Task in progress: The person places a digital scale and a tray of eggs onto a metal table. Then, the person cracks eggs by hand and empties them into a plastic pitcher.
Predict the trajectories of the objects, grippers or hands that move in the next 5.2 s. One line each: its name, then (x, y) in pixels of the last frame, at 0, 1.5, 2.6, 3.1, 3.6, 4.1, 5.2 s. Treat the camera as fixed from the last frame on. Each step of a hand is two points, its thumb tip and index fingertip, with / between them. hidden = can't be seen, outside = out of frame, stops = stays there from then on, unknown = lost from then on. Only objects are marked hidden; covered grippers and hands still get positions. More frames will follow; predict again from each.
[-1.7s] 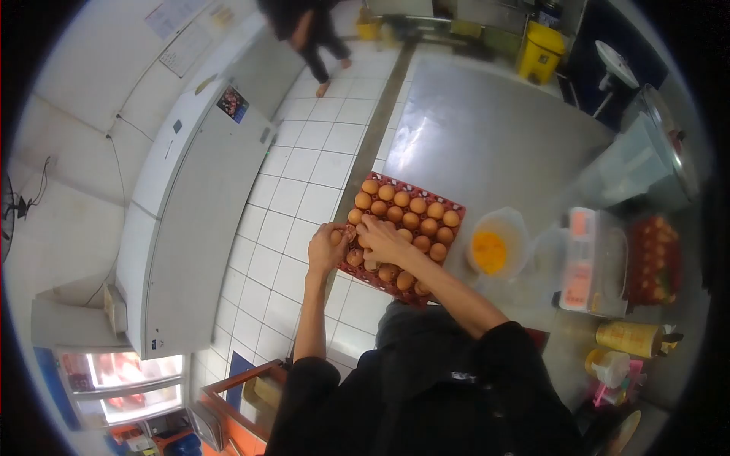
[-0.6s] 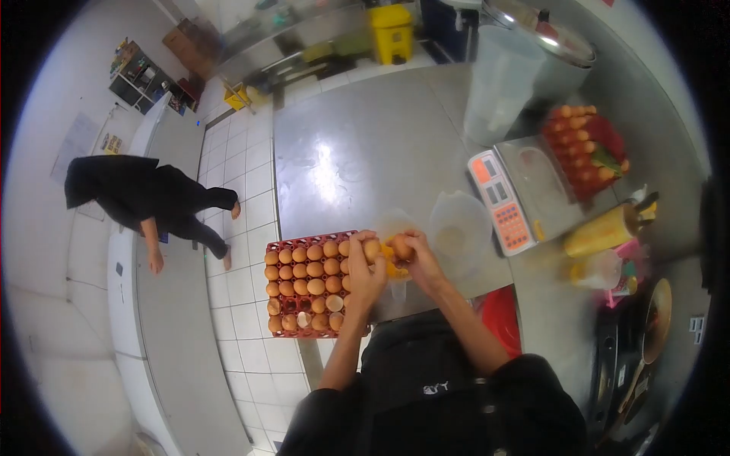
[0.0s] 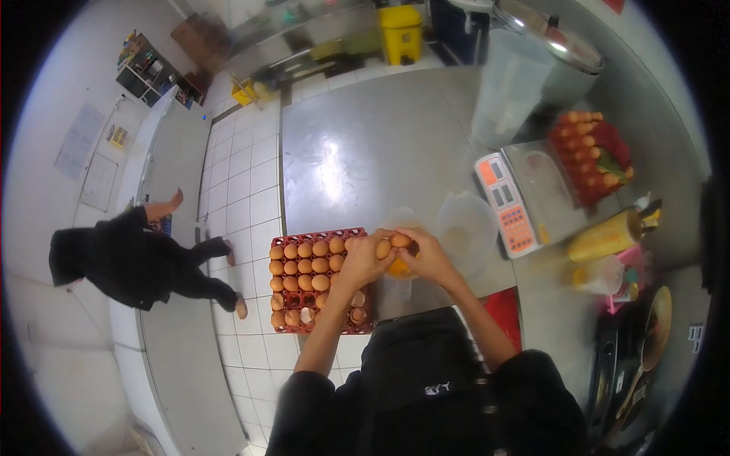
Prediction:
light brown egg: (383, 249) (387, 250) (289, 317) (282, 313) (291, 297) (366, 252) (387, 249)
brown egg: (400, 241) (402, 241) (301, 296) (291, 299) stops
brown egg: hidden hidden hidden (350, 280) (350, 280) (393, 248) (403, 242)
left hand: (395, 249)/(391, 233) (398, 251)/(395, 234) (301, 306)/(285, 295) (292, 307)/(283, 301) (299, 298)/(288, 286) (382, 256)/(366, 233) (397, 252)/(395, 234)
right hand: (399, 251)/(398, 230) (402, 252)/(399, 231) (312, 300)/(294, 282) (343, 283)/(343, 269) (345, 281)/(345, 265) (399, 240)/(387, 232) (405, 254)/(398, 229)

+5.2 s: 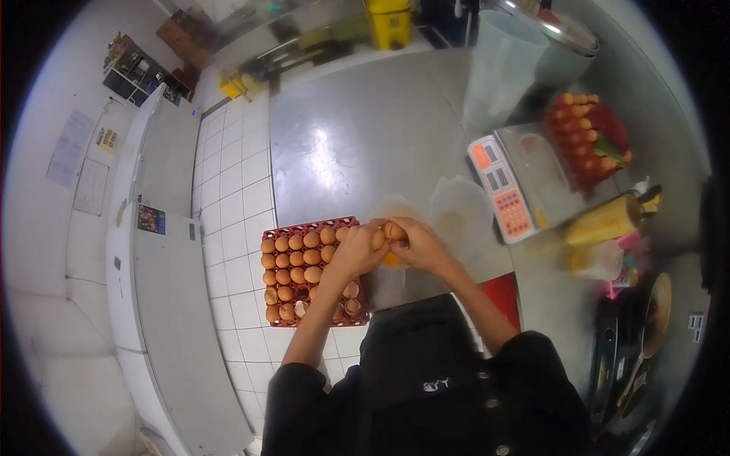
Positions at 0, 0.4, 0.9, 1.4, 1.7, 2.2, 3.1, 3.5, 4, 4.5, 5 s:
light brown egg: (378, 238) (371, 238) (281, 311) (291, 306) (282, 293) (367, 242) (387, 241) (377, 239) (324, 283) (303, 311) (319, 284)
brown egg: (395, 230) (389, 224) (297, 289) stops
pale brown egg: (313, 275) (313, 275) (312, 272) (311, 270) (321, 256) (383, 239) (406, 231) (400, 226) (341, 268) stops
left hand: (389, 242)/(385, 223) (381, 240)/(383, 213) (296, 299)/(280, 292) (299, 300)/(288, 292) (294, 290)/(277, 280) (371, 248)/(362, 227) (397, 244)/(398, 220) (385, 240)/(392, 217) (337, 281)/(325, 267) (314, 300)/(304, 296) (329, 282)/(321, 272)
right hand: (397, 243)/(389, 217) (406, 237)/(389, 211) (310, 291)/(293, 271) (312, 279)/(301, 265) (316, 250)/(309, 248) (389, 224)/(375, 224) (407, 245)/(401, 222) (415, 238)/(396, 212) (345, 285)/(340, 257) (332, 285)/(327, 266) (376, 285)/(374, 256)

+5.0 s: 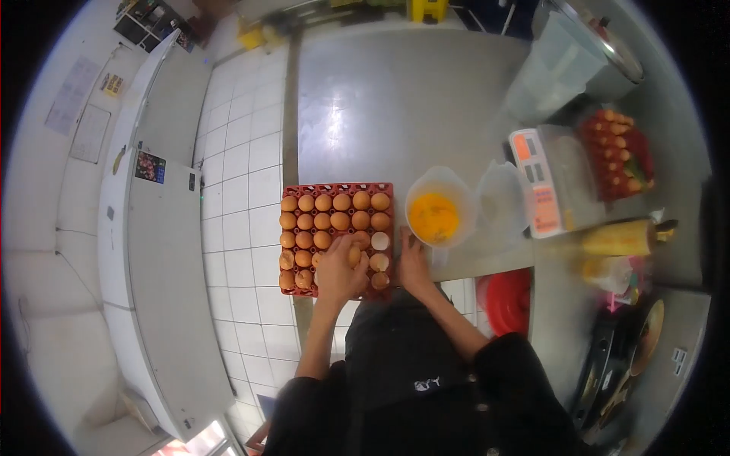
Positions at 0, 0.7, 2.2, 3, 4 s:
light brown egg: (355, 254) (336, 246) (453, 208) (438, 212) (347, 256)
brown egg: (362, 238) (362, 238) (454, 209) (450, 202) (364, 235)
left hand: (366, 253)/(358, 241) (356, 243)/(338, 244) (460, 213)/(449, 189) (452, 214)/(449, 191) (367, 251)/(354, 229)
right hand: (403, 260)/(406, 229) (382, 256)/(384, 244) (471, 203)/(460, 192) (455, 216)/(451, 188) (381, 247)/(362, 214)

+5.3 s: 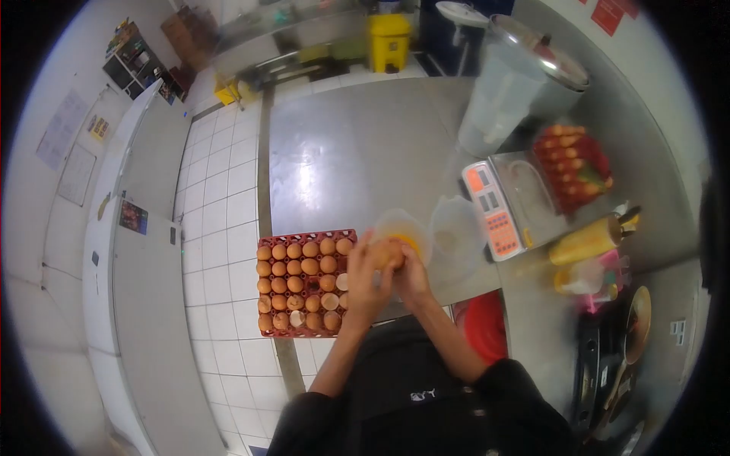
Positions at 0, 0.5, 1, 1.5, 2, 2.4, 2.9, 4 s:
light brown egg: (379, 254) (399, 246) (387, 253) (383, 250) (305, 297) (279, 326) (273, 310) (398, 252)
brown egg: (394, 253) (413, 249) (404, 244) (398, 239) (315, 278) hidden hidden (312, 283)
brown egg: (294, 284) (294, 284) (294, 284) (294, 284) (294, 284) (292, 283) (292, 278) (416, 242)
left hand: (384, 259)/(373, 235) (409, 249)/(403, 226) (402, 253)/(398, 233) (391, 252)/(395, 227) (321, 290)/(305, 277) (289, 314)/(277, 311) (283, 310)/(266, 300) (412, 251)/(409, 228)
right hand: (405, 243)/(391, 238) (418, 236)/(410, 231) (405, 254)/(402, 232) (411, 250)/(402, 223) (328, 289)/(313, 263) (294, 294)/(285, 284) (294, 285)/(284, 269) (418, 245)/(413, 231)

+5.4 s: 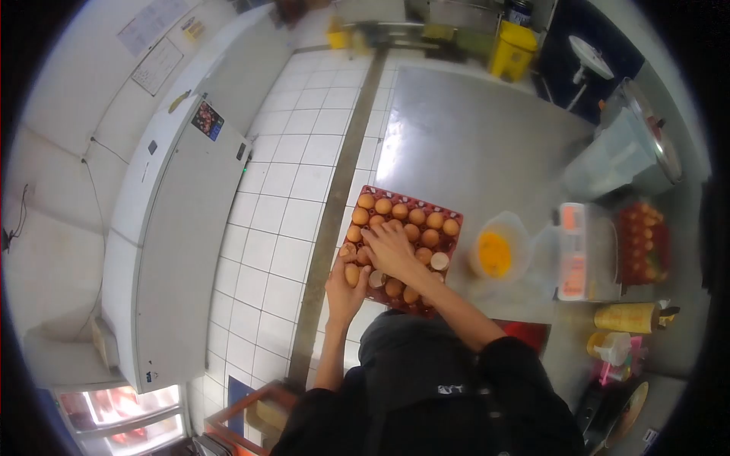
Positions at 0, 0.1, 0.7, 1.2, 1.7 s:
light brown egg: (352, 274) (346, 280) (358, 263) (500, 250) (520, 244)
brown egg: (368, 236) (368, 236) (389, 233) (499, 251) (519, 253)
left hand: (368, 266)/(356, 257) (361, 272)/(350, 265) (369, 265)/(352, 251) (503, 256)/(498, 232) (524, 250)/(523, 230)
right hand: (369, 251)/(366, 234) (365, 248)/(364, 233) (382, 237)/(386, 225) (518, 248)/(506, 238) (536, 250)/(528, 242)

